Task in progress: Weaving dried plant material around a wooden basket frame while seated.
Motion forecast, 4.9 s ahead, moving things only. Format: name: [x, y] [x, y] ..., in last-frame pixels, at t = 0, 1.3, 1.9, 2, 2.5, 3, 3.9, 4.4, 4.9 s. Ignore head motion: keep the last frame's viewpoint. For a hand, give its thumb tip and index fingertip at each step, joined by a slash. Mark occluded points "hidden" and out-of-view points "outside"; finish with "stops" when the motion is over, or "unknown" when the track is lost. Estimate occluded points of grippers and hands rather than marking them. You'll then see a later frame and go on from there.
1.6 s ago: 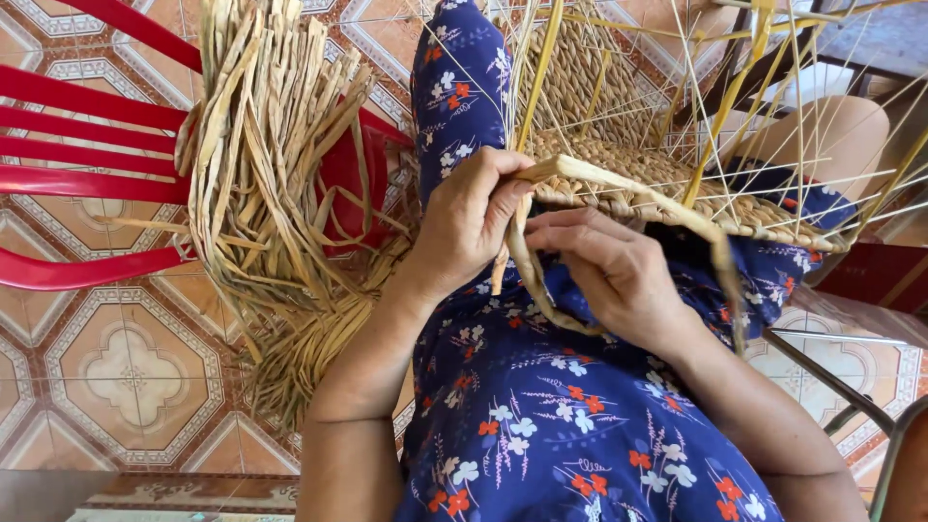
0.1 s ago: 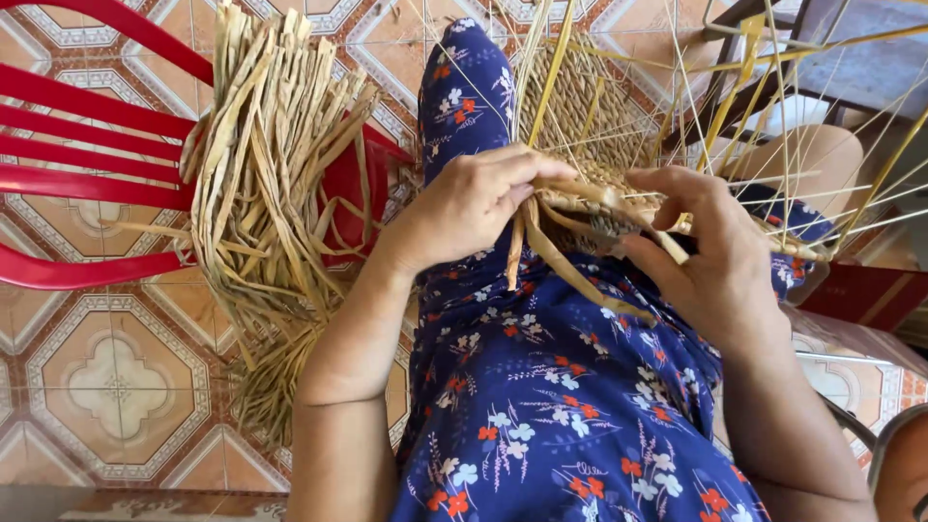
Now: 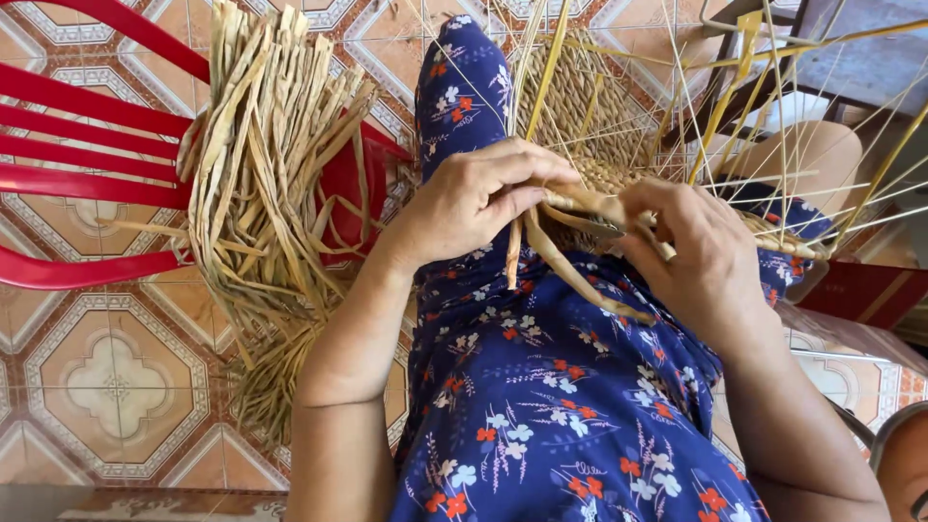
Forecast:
partly woven basket frame: [674, 142] [675, 143] [683, 136] [683, 136] [689, 134] stops
greenish-tan dried plant strand: [626, 216] [761, 165] [719, 192] [730, 185] [719, 199] [726, 205] [670, 180] [686, 197] [639, 191]
golden dried plant strand: [577, 281] [645, 263] [640, 293] [647, 277] [598, 216] hidden hidden [602, 233] [594, 229]
left hand: [546, 186]/[567, 169] [569, 203]/[564, 192] [561, 197]/[557, 184] [567, 195]/[564, 183] [568, 190]/[561, 176] [569, 191]/[561, 174] [562, 186]/[562, 172] [580, 183]/[578, 163] [592, 178]/[587, 177]
right hand: [623, 237]/[632, 202] [642, 199]/[640, 158] [626, 199]/[633, 190] [618, 187]/[626, 174] [608, 205]/[610, 191] [586, 196]/[591, 191] [577, 206]/[573, 188] [599, 198]/[572, 159] [602, 198]/[637, 173]

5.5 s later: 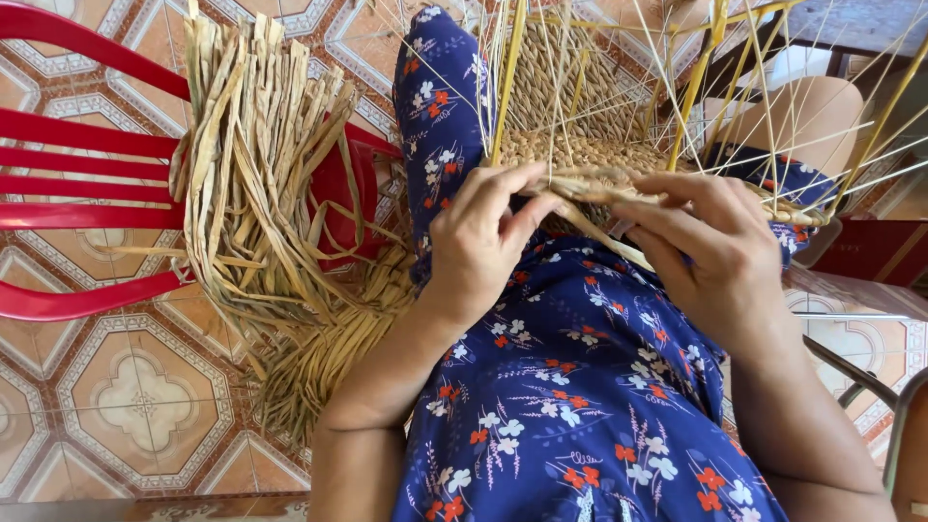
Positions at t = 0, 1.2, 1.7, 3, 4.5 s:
greenish-tan dried plant strand: [624, 196] [655, 211] [606, 245] [604, 227] [675, 171]
golden dried plant strand: [602, 236] [720, 129] [717, 148] [736, 220] [620, 214]
left hand: [553, 191]/[532, 162] [574, 180]/[564, 170] [558, 169]/[557, 166] [587, 169]/[586, 115] [601, 181]/[592, 168]
right hand: [627, 241]/[617, 214] [626, 252]/[615, 226] [684, 133]/[665, 143] [567, 241]/[622, 187] [657, 240]/[652, 215]

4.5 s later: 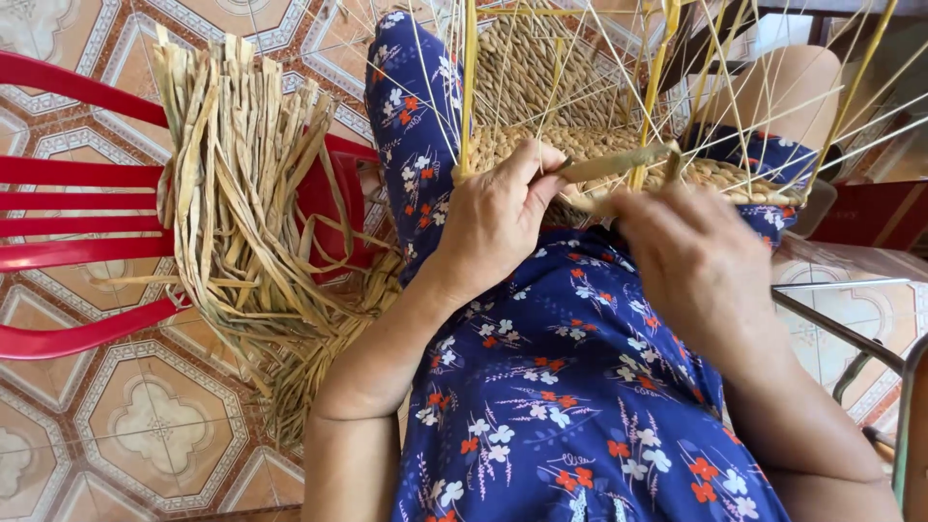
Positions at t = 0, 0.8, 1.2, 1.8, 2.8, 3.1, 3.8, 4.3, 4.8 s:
greenish-tan dried plant strand: [638, 157] [647, 159] [649, 183] [651, 74] [651, 202] [673, 208] [610, 205] [628, 262] [638, 247]
golden dried plant strand: [587, 206] [646, 269] [630, 259] [632, 257] [581, 221] [547, 240] [694, 137] [737, 236] [701, 245]
left hand: [565, 174]/[553, 161] [557, 174]/[550, 160] [560, 176]/[549, 160] [585, 181]/[575, 168] [575, 170]/[565, 156] [575, 159]/[563, 147] [584, 178]/[576, 167] [580, 194]/[574, 176] [600, 179]/[595, 175]
right hand: [627, 229]/[619, 204] [591, 175]/[612, 168] [618, 183]/[620, 159] [598, 152]/[576, 165] [602, 218]/[596, 196] [567, 275]/[566, 251] [630, 161]/[643, 160] [599, 157]/[606, 145] [697, 174]/[666, 181]

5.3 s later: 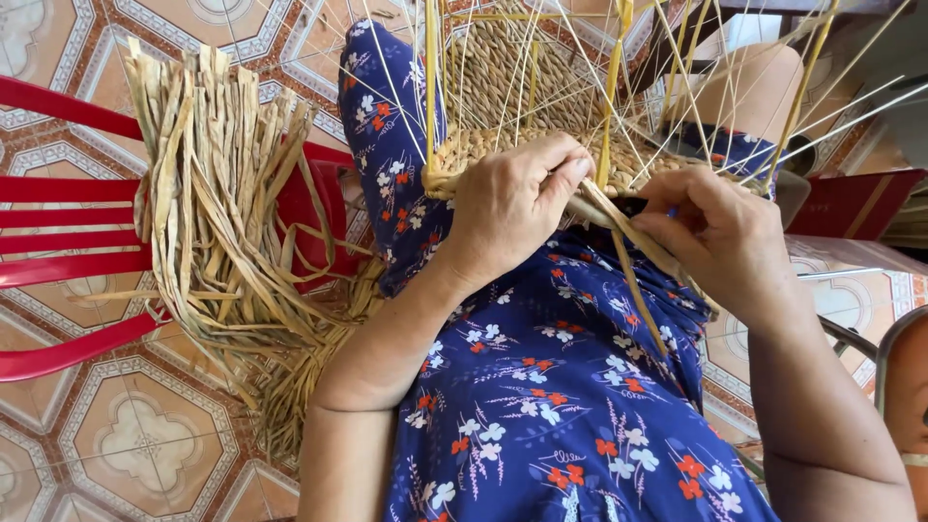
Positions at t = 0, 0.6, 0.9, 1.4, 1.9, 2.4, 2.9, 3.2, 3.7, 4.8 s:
partly woven basket frame: [597, 99] [592, 105] [596, 97] [592, 104] [596, 100] [600, 103] [595, 98] [591, 94] [606, 97] [606, 69]
greenish-tan dried plant strand: [619, 246] [614, 246] [510, 118] [497, 125] [556, 71] [584, 84] [629, 131] [720, 210] [709, 222] [707, 193]
golden dried plant strand: [652, 249] [675, 221] [649, 214] [641, 211] [634, 208] [630, 204] [672, 259] stops
left hand: [587, 162]/[582, 170] [573, 194]/[554, 159] [593, 175]/[588, 159] [591, 187]/[575, 185] [592, 153]/[587, 165] [591, 196]/[571, 158] [572, 192]/[582, 167] [570, 199]/[564, 145] [558, 169]/[540, 158] [245, 257]/[245, 264]
right hand: [641, 224]/[658, 188] [645, 238]/[658, 220] [651, 227]/[656, 209] [596, 171]/[596, 156] [620, 151]/[617, 116] [646, 156]/[635, 111] [646, 148]/[634, 134] [701, 209]/[693, 205] [733, 233]/[735, 233] [769, 231]/[757, 219]

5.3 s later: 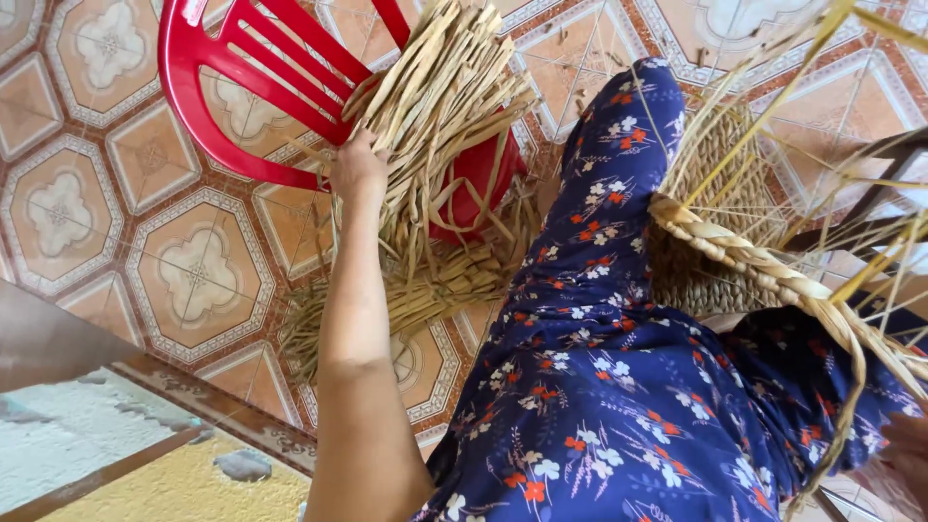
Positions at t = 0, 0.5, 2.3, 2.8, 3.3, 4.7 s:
partly woven basket frame: [805, 203] [805, 203] [805, 203] [805, 203] [805, 203] [742, 241]
greenish-tan dried plant strand: [892, 355] [892, 355] [892, 355] [892, 355] [892, 355] [865, 384]
long pale dried plant strand: hidden [379, 100] hidden hidden outside outside
left hand: [386, 153]/[379, 146] [387, 113]/[394, 110] [516, 34]/[541, 12] [515, 91]/[520, 55] [703, 103]/outside [774, 343]/[800, 329]

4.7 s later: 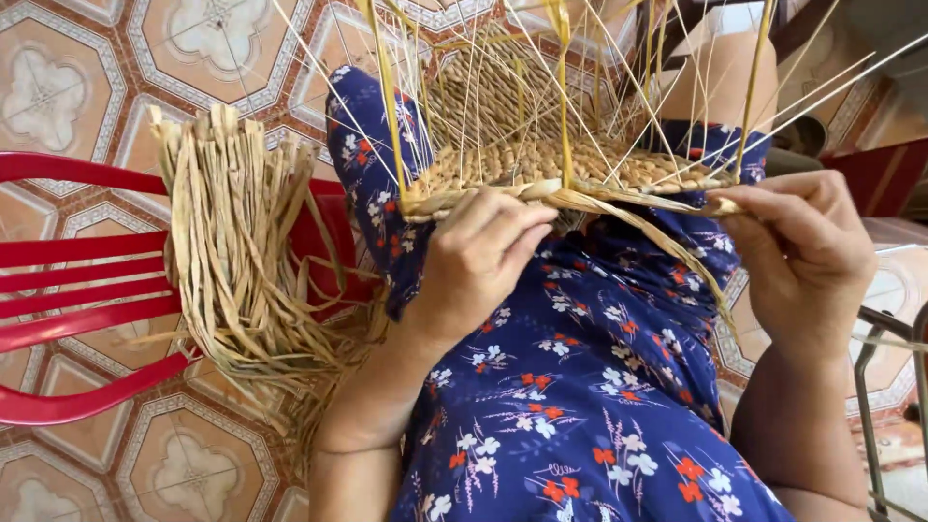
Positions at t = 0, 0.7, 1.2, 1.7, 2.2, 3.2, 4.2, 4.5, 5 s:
partly woven basket frame: [568, 109] [592, 89] [586, 92] [585, 92] [589, 88] [585, 93] [593, 93] stops
greenish-tan dried plant strand: [660, 203] [715, 192] [764, 184] [740, 170] [776, 152] [695, 169] stops
golden dried plant strand: [670, 246] [670, 246] [670, 246] [670, 246] [670, 246] [792, 137] [779, 115] [740, 152] [792, 148]
long pale dried plant strand: [856, 334] [834, 276] [824, 257] [807, 266] [828, 270] [723, 216] [658, 228] [624, 211] [678, 250]
left hand: [550, 234]/[550, 213] [570, 174]/[573, 164] [564, 154]/[568, 143] [559, 141]/[561, 135] [573, 191]/[566, 137] [611, 164]/[604, 157] [607, 181]/[602, 164] stops
right hand: [723, 209]/[731, 201] [632, 190]/[640, 170] [603, 170]/[610, 155] [590, 161]/[590, 148] [615, 174]/[630, 150] [793, 158]/[792, 130] [634, 163]/[625, 138] [635, 199]/[631, 177] [676, 129]/[670, 128]

